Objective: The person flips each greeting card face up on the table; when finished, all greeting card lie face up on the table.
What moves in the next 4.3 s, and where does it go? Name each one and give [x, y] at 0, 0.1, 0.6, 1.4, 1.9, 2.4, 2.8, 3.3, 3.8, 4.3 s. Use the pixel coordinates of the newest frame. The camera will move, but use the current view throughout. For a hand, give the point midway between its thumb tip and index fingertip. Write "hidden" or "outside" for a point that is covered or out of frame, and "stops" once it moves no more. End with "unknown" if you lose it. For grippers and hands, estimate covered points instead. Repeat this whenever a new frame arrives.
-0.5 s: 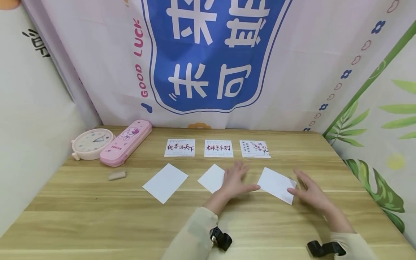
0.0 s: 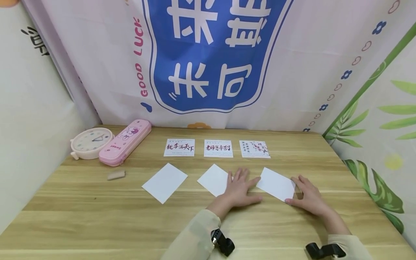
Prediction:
left hand: [255, 186] [256, 187] [251, 190] [250, 188] [250, 188] [251, 186] [252, 185] [251, 184] [248, 185] [246, 180]
right hand: [282, 188] [283, 189] [282, 188] [280, 189] [282, 189] [283, 189] [282, 189] [280, 187] [279, 183] [281, 178]

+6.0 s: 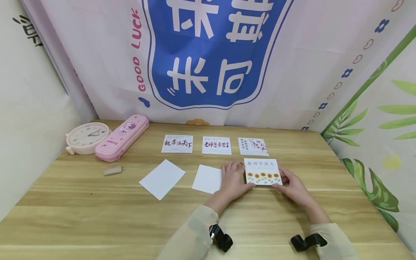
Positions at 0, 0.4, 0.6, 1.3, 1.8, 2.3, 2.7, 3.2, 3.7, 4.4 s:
left hand: [244, 174] [242, 175] [243, 175] [243, 172] [235, 165] [201, 166] [191, 173] [191, 177] [192, 180] [191, 181]
right hand: [268, 175] [266, 177] [266, 177] [266, 174] [263, 162] [230, 163] [215, 176] [214, 180] stops

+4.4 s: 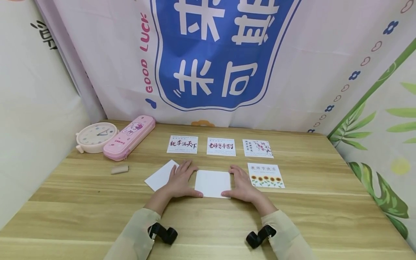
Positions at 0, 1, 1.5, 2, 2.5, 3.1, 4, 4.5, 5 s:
peach greeting card: [213, 184] [213, 183] [215, 177] [215, 171] [215, 168] [216, 166] [223, 166] [224, 171] [223, 172]
left hand: [196, 181] [196, 176] [195, 167] [193, 167] [193, 165] [194, 165] [204, 168] [206, 174] [206, 175]
right hand: [219, 181] [220, 177] [224, 169] [226, 170] [226, 168] [225, 166] [231, 170] [232, 175] [231, 176]

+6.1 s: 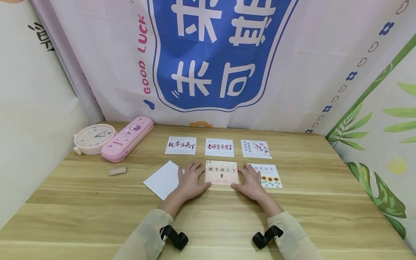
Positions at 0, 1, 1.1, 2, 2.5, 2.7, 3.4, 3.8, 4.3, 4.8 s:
left hand: [203, 175] [180, 165] [173, 165] [157, 179] [152, 177] [148, 174] [148, 175] [150, 177] [147, 174] [144, 169]

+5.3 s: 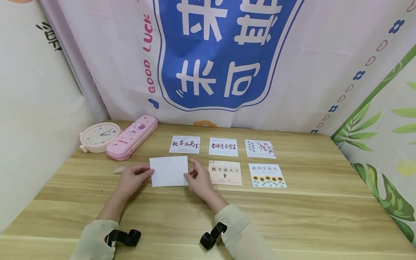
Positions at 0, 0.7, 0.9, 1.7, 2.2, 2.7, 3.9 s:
white greeting card with red calligraphy: [169, 171] [169, 167] [170, 167] [173, 165] [175, 163] [179, 169] [180, 171]
left hand: [148, 169] [149, 166] [148, 166] [151, 166] [158, 167] [162, 172] [162, 173]
right hand: [180, 167] [182, 166] [183, 164] [182, 165] [184, 167] [187, 172] [188, 174]

